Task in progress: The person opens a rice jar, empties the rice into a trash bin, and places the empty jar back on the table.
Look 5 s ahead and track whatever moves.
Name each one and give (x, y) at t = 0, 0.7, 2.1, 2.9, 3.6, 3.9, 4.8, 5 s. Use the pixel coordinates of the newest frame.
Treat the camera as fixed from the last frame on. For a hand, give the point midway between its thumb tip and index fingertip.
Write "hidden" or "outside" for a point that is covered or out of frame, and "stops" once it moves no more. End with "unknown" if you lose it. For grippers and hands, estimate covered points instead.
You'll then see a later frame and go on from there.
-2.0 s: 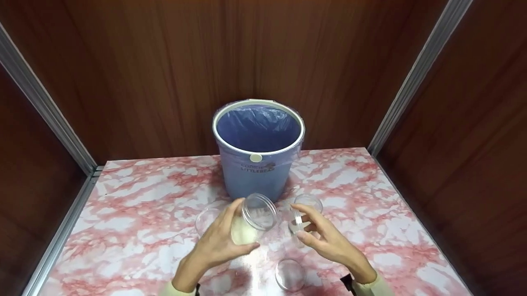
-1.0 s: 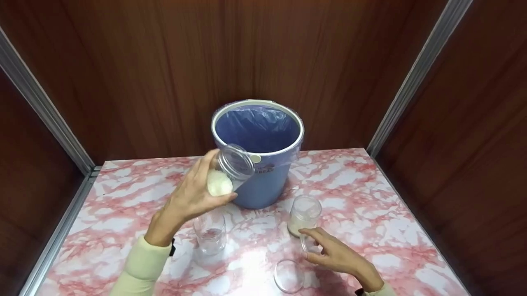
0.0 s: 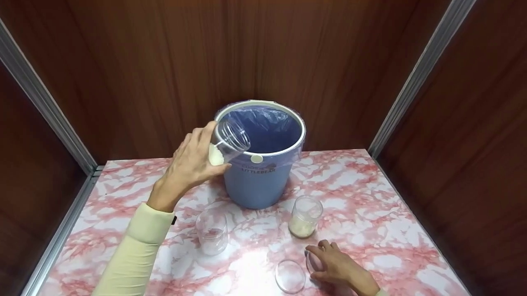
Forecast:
clear plastic rice jar: (226, 141) (227, 137) (231, 135) (232, 135) (234, 135) stops
left hand: (228, 143) (229, 138) (233, 136) (234, 133) (234, 130) stops

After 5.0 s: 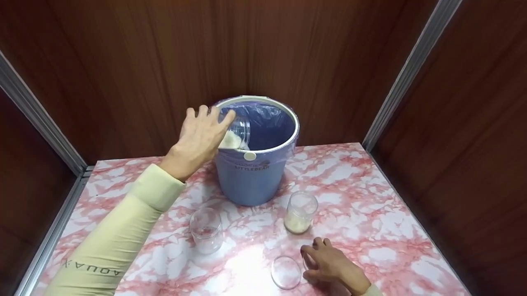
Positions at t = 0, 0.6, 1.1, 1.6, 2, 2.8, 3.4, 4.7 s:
clear plastic rice jar: (228, 131) (229, 130) (230, 130) (233, 130) (236, 129) (237, 127) (238, 124) (236, 122)
left hand: (226, 126) (227, 125) (228, 126) (231, 125) (234, 126) (236, 123) (239, 123) (246, 129)

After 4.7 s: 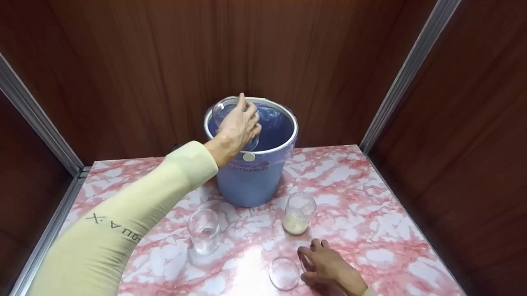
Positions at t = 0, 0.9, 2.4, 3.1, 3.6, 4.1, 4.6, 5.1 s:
clear plastic rice jar: (236, 123) (231, 121) (213, 117) (167, 152) (146, 196) (153, 222) (163, 238) (161, 240)
left hand: (246, 130) (248, 127) (214, 117) (172, 152) (150, 195) (158, 218) (166, 242) (161, 229)

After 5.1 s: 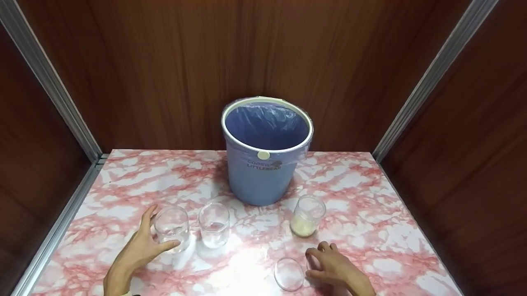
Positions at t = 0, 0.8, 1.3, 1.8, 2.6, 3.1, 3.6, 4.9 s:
clear plastic rice jar: (307, 216) (307, 216) (307, 216) (307, 216) (301, 217) (291, 216) (284, 218) (279, 226)
clear round jar lid: (311, 206) (311, 206) (311, 206) (311, 206) (308, 204) (300, 205) (295, 207) (286, 220)
left hand: (173, 219) (190, 206) (230, 207) (261, 214) (273, 217) (279, 219) (283, 221) (284, 225)
right hand: (309, 263) (324, 228) (320, 206) (305, 203) (302, 201) (294, 201) (288, 204) (280, 222)

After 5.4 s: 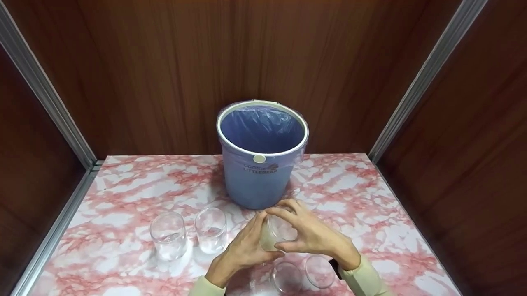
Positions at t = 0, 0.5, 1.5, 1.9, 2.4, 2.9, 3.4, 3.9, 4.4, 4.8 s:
left hand: (283, 230) (278, 229) (276, 232) (276, 232) (278, 235) (277, 236) (278, 237) (278, 238) (273, 236) (274, 235)
right hand: (276, 228) (279, 224) (275, 224) (274, 215) (274, 231) (274, 222) (273, 224) (275, 226) (274, 219) (273, 225)

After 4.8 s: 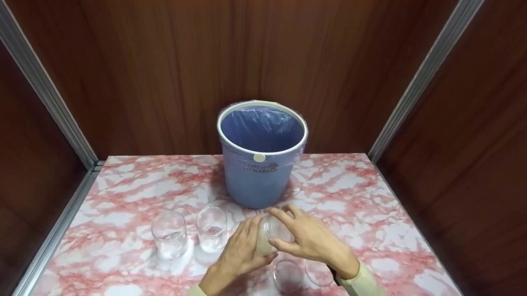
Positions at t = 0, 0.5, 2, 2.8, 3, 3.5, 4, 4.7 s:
clear plastic rice jar: (270, 235) (265, 207) (238, 141) (233, 131) (234, 130) (232, 130) (237, 131) (241, 130)
clear round jar lid: (280, 230) (292, 212) (318, 233) (325, 238) stops
left hand: (274, 233) (267, 206) (239, 142) (235, 132) (235, 130) (233, 127) (236, 125) (240, 126)
right hand: (273, 223) (287, 203) (315, 225) (319, 233) stops

